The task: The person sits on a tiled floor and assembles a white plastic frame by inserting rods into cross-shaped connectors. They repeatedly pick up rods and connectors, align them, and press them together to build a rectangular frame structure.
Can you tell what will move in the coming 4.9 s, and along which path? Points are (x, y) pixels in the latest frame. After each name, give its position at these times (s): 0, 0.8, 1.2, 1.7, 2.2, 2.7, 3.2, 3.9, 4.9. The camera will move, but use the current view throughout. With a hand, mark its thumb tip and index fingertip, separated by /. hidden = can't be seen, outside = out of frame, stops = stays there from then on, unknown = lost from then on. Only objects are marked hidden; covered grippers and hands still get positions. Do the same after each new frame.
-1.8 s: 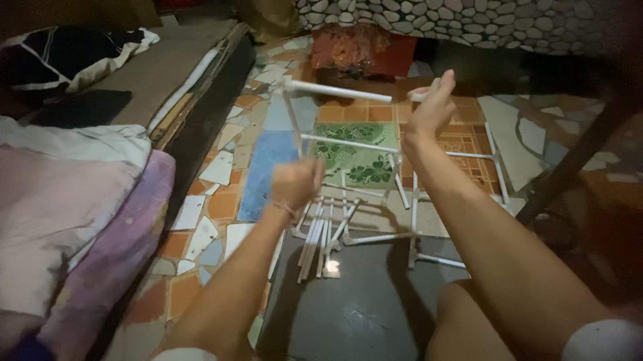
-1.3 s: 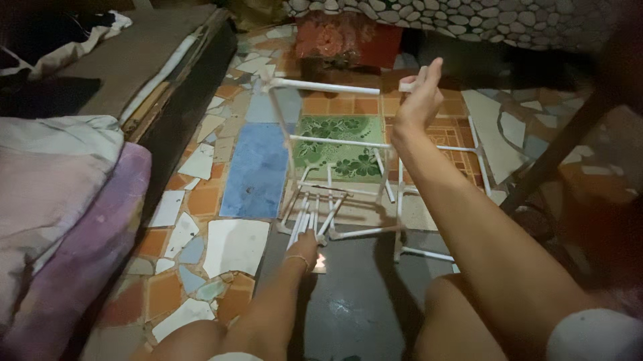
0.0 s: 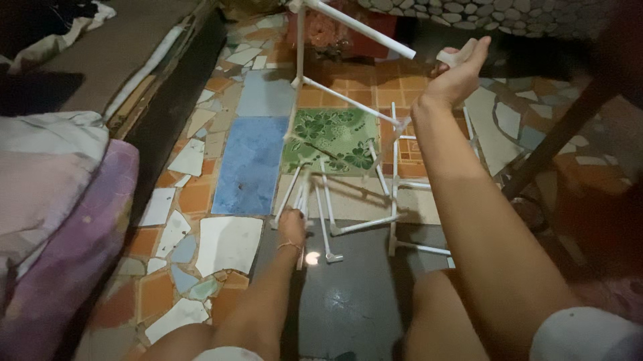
white ladder-shaped plastic frame: (348, 102) (354, 102) (351, 99) (318, 123) (317, 110) (298, 102) (340, 107) (322, 155) (317, 156)
white rod with cross connector: (380, 168) (380, 168) (380, 168) (380, 168) (380, 168) (361, 158) (390, 132) (363, 99) (346, 107)
white rod with elbow and tee connectors: (302, 194) (261, 177) stops
L-shaped pair of joined white rods: (337, 231) (344, 228) (316, 234) stops
left hand: (299, 220)/(299, 217) (340, 254)/(349, 227) (321, 238)/(318, 230) (349, 163)/(347, 162) (379, 188)/(376, 185) (373, 197)/(368, 192) (393, 140)/(391, 129) (330, 122)/(324, 118) (327, 146)/(335, 133)
right hand: (490, 42)/(454, 56) (495, 43)/(462, 55) (498, 43)/(462, 56) (439, 43)/(416, 46) (427, 33)/(410, 29) (408, 32)/(390, 30) (451, 30)/(433, 34) (422, 52)/(406, 65) (415, 58)/(383, 75)

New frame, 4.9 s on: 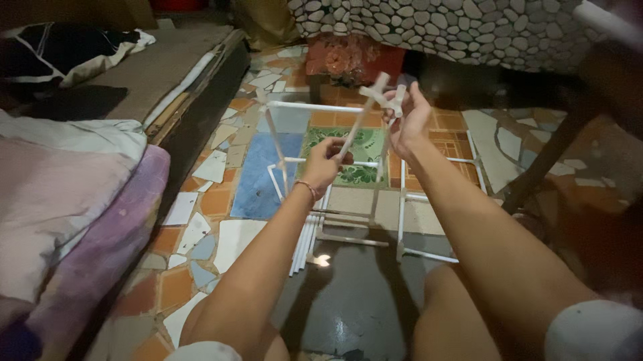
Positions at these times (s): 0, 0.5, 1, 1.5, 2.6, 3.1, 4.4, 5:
white ladder-shaped plastic frame: (332, 162) (319, 161) (328, 168) (328, 168) (342, 160) (327, 166) (339, 152) (341, 146)
white rod with cross connector: (360, 119) (366, 124) (373, 128) (379, 124) (344, 243) (357, 251) stops
white rod with tee connector: (317, 214) (317, 214) (317, 214) (317, 214) (317, 214) (317, 214) (317, 214) (315, 228)
left hand: (341, 156)/(348, 144) (345, 156)/(352, 146) (350, 153)/(354, 145) (355, 147)/(357, 153) (327, 222)/(325, 219) (351, 126)/(351, 106) (271, 169)/(260, 170) (311, 258)/(307, 252)
right hand: (417, 82)/(391, 96) (397, 79)/(381, 93) (403, 94)/(398, 97) (410, 89)/(395, 99) (435, 84)/(422, 93) (402, 91)/(386, 102) (421, 93)/(416, 115) (422, 92)/(414, 105)

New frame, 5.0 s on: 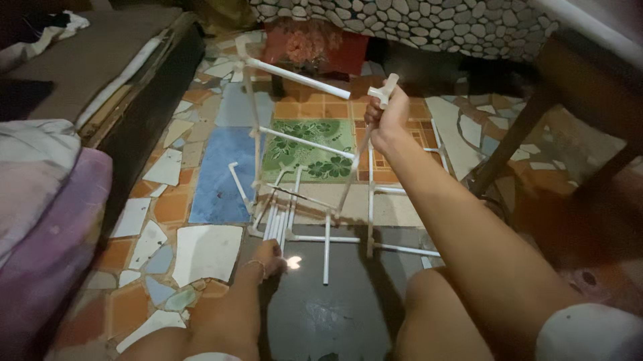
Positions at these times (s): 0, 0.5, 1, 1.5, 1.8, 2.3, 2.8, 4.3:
white ladder-shaped plastic frame: (306, 142) (315, 137) (322, 116) (323, 117) (316, 135) (308, 157) (314, 160) (306, 168)
white rod with two end connectors: (267, 201) (267, 201) (267, 201) (260, 204) (228, 191) (232, 70) (328, 108) (358, 139)
left hand: (283, 262)/(278, 255) (268, 231)/(262, 235) (256, 241)/(251, 222) (250, 240)/(250, 236) (235, 209)/(235, 211) (252, 143)/(249, 140) (306, 176)/(297, 176) (345, 195)/(335, 179)
right hand: (390, 82)/(382, 96) (399, 85)/(391, 94) (415, 82)/(404, 89) (416, 80)/(404, 86) (403, 83)/(390, 94) (390, 72)/(367, 95) (351, 90)/(352, 91) (356, 105)/(353, 105)

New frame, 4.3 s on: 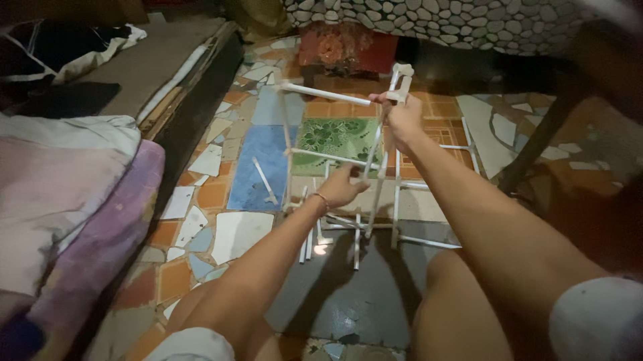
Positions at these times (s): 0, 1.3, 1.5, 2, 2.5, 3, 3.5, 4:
white rod with two end connectors: (382, 125) (368, 121) (360, 117) (341, 113) (340, 122) (354, 123) (360, 124) (359, 126)
left hand: (370, 183)/(361, 168) (364, 179)/(371, 175) (359, 162)/(359, 161) (340, 153)/(347, 154) (345, 162)/(346, 159) (352, 167)/(356, 166) (357, 171)/(360, 166) (356, 172)/(348, 167)
right hand: (382, 98)/(379, 98) (371, 98)/(375, 86) (364, 99)/(364, 83) (374, 109)/(368, 89) (387, 111)/(371, 90) (396, 69)/(367, 93) (391, 69)/(373, 89) (385, 84)/(372, 88)

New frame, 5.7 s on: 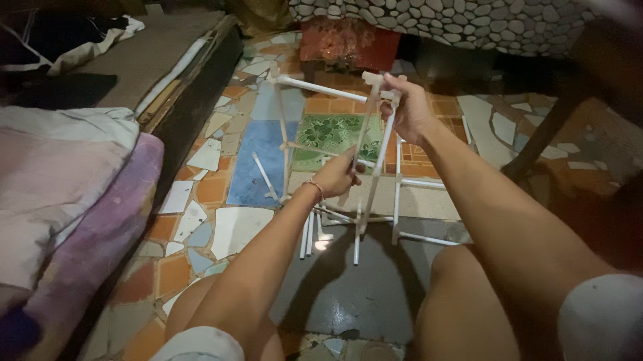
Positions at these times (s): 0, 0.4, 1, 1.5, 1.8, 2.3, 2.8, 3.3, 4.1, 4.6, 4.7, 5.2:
white rod with two end connectors: (365, 126) (369, 128) (365, 132) (368, 144) (361, 141) (351, 148) (349, 147) (360, 152) (357, 143) (357, 142) (358, 143) (341, 157)
left hand: (351, 172)/(364, 148) (356, 176)/(366, 163) (354, 179)/(352, 169) (354, 129)/(351, 128) (340, 90)/(346, 96) (339, 91)/(341, 93) (337, 91)/(339, 94) (340, 92)/(341, 95) (344, 88)/(346, 94) (363, 130)/(365, 123) (363, 129)/(364, 124) (359, 124)/(364, 125)
right hand: (389, 73)/(391, 86) (388, 69)/(387, 86) (387, 75)/(365, 86) (377, 84)/(365, 88) (364, 100)/(362, 94) (364, 104)/(367, 99) (362, 102)/(361, 102) (363, 105)/(364, 105) (368, 95)/(367, 91) (366, 93)/(362, 89) stops

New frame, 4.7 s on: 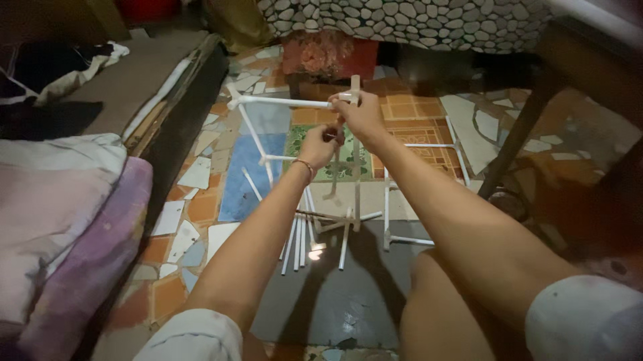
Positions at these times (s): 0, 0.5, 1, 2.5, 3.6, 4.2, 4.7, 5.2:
white ladder-shaped plastic frame: (309, 160) (311, 160) (308, 160) (353, 126) (351, 128) (336, 126) (335, 137) (326, 144)
white rod with two end connectors: (337, 152) (321, 167) (337, 122) (321, 212) (332, 230) stops
white rod with elbow and tee connectors: (254, 188) (254, 188) (254, 188) (254, 188) (254, 188) (247, 193) (284, 114) (332, 112)
left hand: (341, 138)/(342, 133) (335, 134)/(340, 134) (338, 123)/(343, 127) (317, 240)/(307, 221) (277, 213)/(277, 203) (270, 211)/(271, 210) (306, 161)/(311, 152) (340, 173)/(351, 162)
right hand: (334, 101)/(332, 100) (333, 101)/(333, 96) (349, 83)/(350, 84) (405, 53)/(408, 63) (405, 56)/(408, 66) (387, 65)/(385, 81) (353, 88)/(361, 90) (340, 92)/(344, 90)

